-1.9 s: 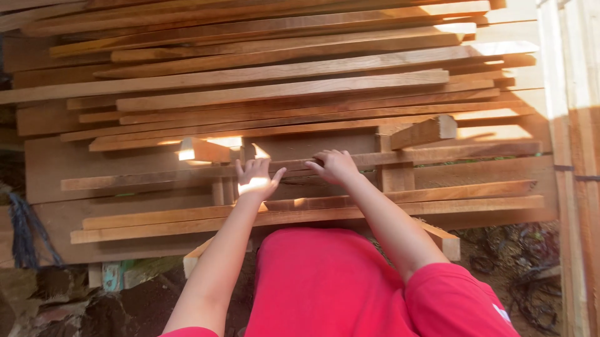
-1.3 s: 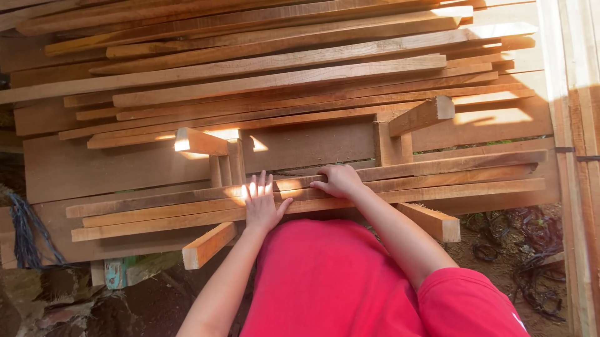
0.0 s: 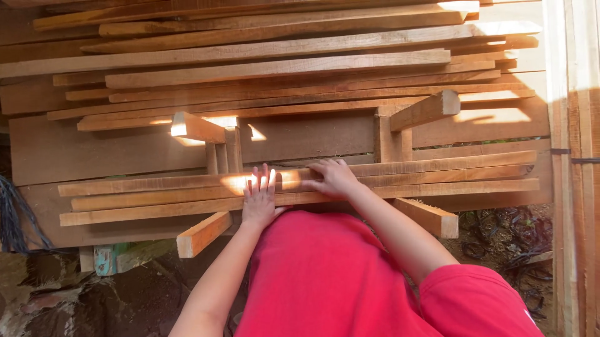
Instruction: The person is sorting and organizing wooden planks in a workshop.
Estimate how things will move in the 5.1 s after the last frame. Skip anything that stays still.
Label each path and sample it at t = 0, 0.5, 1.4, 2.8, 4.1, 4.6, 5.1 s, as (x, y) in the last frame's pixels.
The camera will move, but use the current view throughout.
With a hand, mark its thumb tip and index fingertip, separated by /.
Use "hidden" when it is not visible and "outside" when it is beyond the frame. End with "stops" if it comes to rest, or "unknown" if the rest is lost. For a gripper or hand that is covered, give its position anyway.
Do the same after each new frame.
dark brown wooden plank: (298, 175) (295, 174) (299, 178) (301, 173) (310, 163) stops
left hand: (285, 211)/(274, 171) (286, 208)/(287, 183) (293, 207)/(279, 169) (289, 205)/(276, 165) (286, 88)/(281, 88) outside outside
right hand: (304, 184)/(309, 169) (305, 180)/(312, 167) (305, 182)/(311, 171) (306, 187)/(312, 165) (302, 58)/(306, 59) outside outside

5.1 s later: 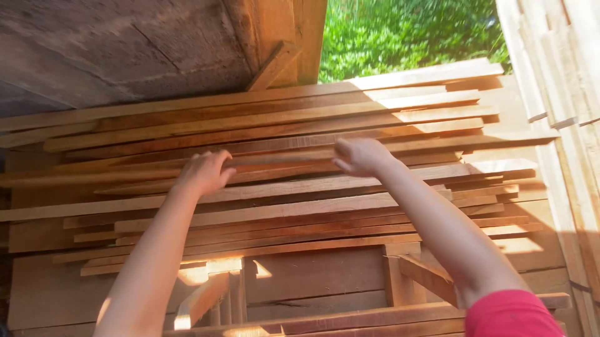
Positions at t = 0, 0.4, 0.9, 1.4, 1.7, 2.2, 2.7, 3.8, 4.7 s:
long tan wooden plank: (281, 159) (309, 266) (318, 314) (310, 285) (307, 286) (304, 291) (303, 304) (307, 306) (303, 318)
left hand: (231, 171)/(227, 163) (239, 291)/(236, 263) (257, 327)/(251, 310) (263, 294)/(262, 283) (284, 297)/(271, 280) (284, 295)/(273, 282) (282, 303)/(271, 293) (285, 310)/(276, 297) (287, 314)/(280, 299)
right hand: (334, 163)/(343, 152) (375, 268)/(381, 248) (386, 326)/(385, 302) (356, 294)/(353, 281) (343, 292)/(343, 276) (336, 297)/(340, 282) (341, 309)/(341, 295) (340, 310)/(344, 296) (332, 320)/(336, 305)

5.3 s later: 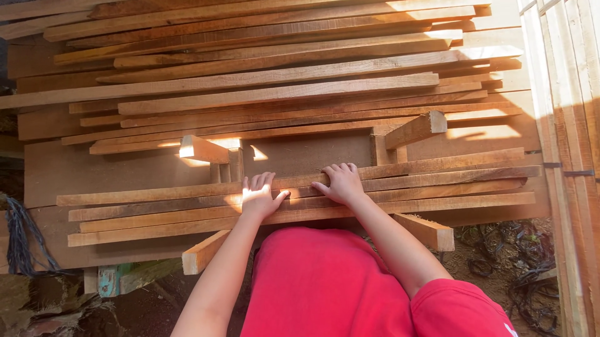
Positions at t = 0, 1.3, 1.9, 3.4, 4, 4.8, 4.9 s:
pale plank with tapered end: (277, 65) (277, 65) (277, 65) (282, 74) (297, 146) (296, 163) (296, 167)
left hand: (286, 193)/(273, 175) (287, 191)/(268, 179) (292, 176)/(271, 172) (262, 71)/(253, 66) (269, 158)/(266, 149) (282, 162)/(275, 159) (283, 162)/(275, 163)
right hand: (316, 183)/(324, 173) (313, 184)/(322, 173) (319, 118)/(319, 116) (325, 67)/(332, 56) (341, 151)/(345, 138) (332, 160)/(338, 154) (329, 159)/(338, 158)

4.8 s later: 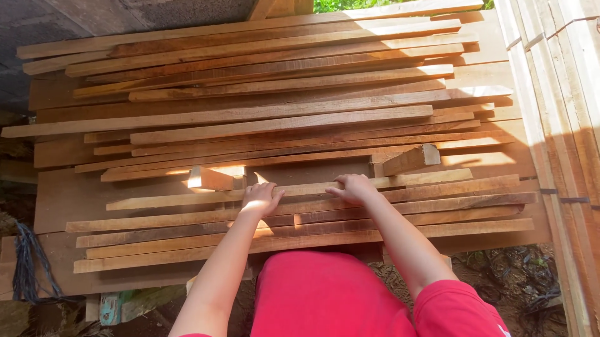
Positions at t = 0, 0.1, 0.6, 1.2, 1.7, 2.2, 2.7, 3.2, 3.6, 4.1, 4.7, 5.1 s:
pale plank with tapered end: (295, 190) (296, 194) (297, 198) (295, 211) (293, 246) (296, 248) (295, 251) (297, 254) (292, 250) (293, 248) (292, 251) (290, 254)
left hand: (282, 192)/(275, 187) (283, 191)/(275, 191) (286, 204)/(272, 196) (282, 222)/(279, 207) (285, 258)/(281, 243) (281, 261)/(280, 245) (282, 264)/(281, 249) (284, 267)/(284, 249) (284, 261)/(284, 244) (286, 258)/(285, 244) (290, 262)/(286, 247) (291, 264)/(288, 253)
right hand: (330, 190)/(337, 183) (327, 189)/(337, 187) (329, 200)/(342, 190) (334, 215)/(337, 200) (338, 253)/(340, 238) (343, 258)/(341, 242) (340, 261)/(339, 246) (339, 265)/(336, 248) (338, 256)/(334, 243) (338, 255)/(335, 242) (331, 260)/(333, 245) (327, 261)/(332, 249)

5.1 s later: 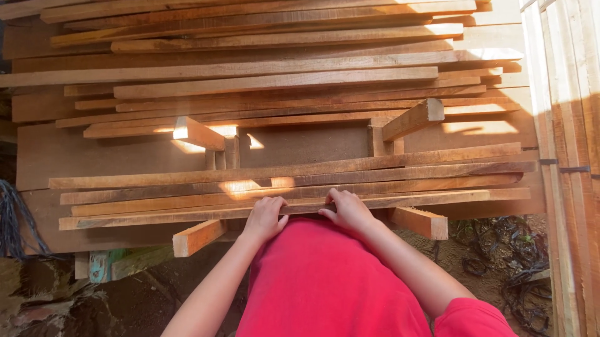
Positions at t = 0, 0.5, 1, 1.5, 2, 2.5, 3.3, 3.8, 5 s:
long tan wooden plank: (288, 171) (288, 171) (288, 171) (288, 171) (288, 171) (288, 171) (289, 168) (292, 169) (298, 192)
left hand: (287, 217)/(284, 207) (290, 214)/(293, 198) (289, 213)/(292, 200) (291, 214)/(292, 198) (291, 213)/(291, 198) (297, 213)/(292, 200) (286, 185)/(270, 162) (285, 177)/(271, 164) (289, 201)/(279, 189)
right hand: (323, 214)/(328, 203) (327, 213)/(324, 198) (326, 212)/(324, 197) (326, 212)/(323, 194) (326, 212)/(322, 196) (318, 205)/(324, 195) (317, 178)/(326, 158) (315, 175)/(328, 158) (321, 197)/(331, 183)

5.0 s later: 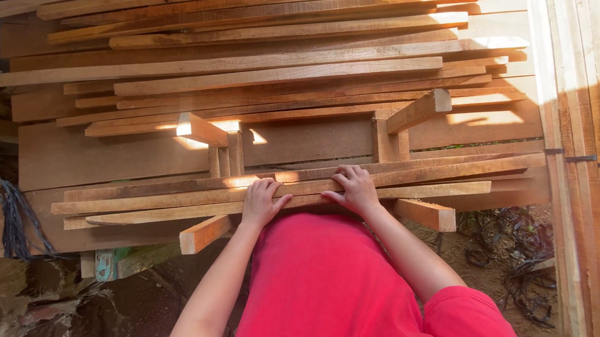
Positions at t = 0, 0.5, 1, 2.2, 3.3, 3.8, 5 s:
long tan wooden plank: (300, 188) (299, 189) (298, 187) (300, 184) (305, 176) stops
golden brown plank with knot: (290, 32) (290, 32) (290, 32) (290, 32) (290, 32) (290, 30) (311, 108)
left hand: (291, 197)/(281, 185) (290, 211)/(280, 183) (286, 210)/(279, 183) (293, 207)/(281, 179) (265, 56)/(260, 54) (254, 36)/(247, 18) (261, 113)/(251, 110)
right hand: (323, 192)/(333, 178) (324, 206)/(330, 177) (322, 199)/(330, 177) (319, 182)/(324, 169) (319, 45)/(325, 33) (323, 30)/(328, 8) (370, 91)/(371, 99)

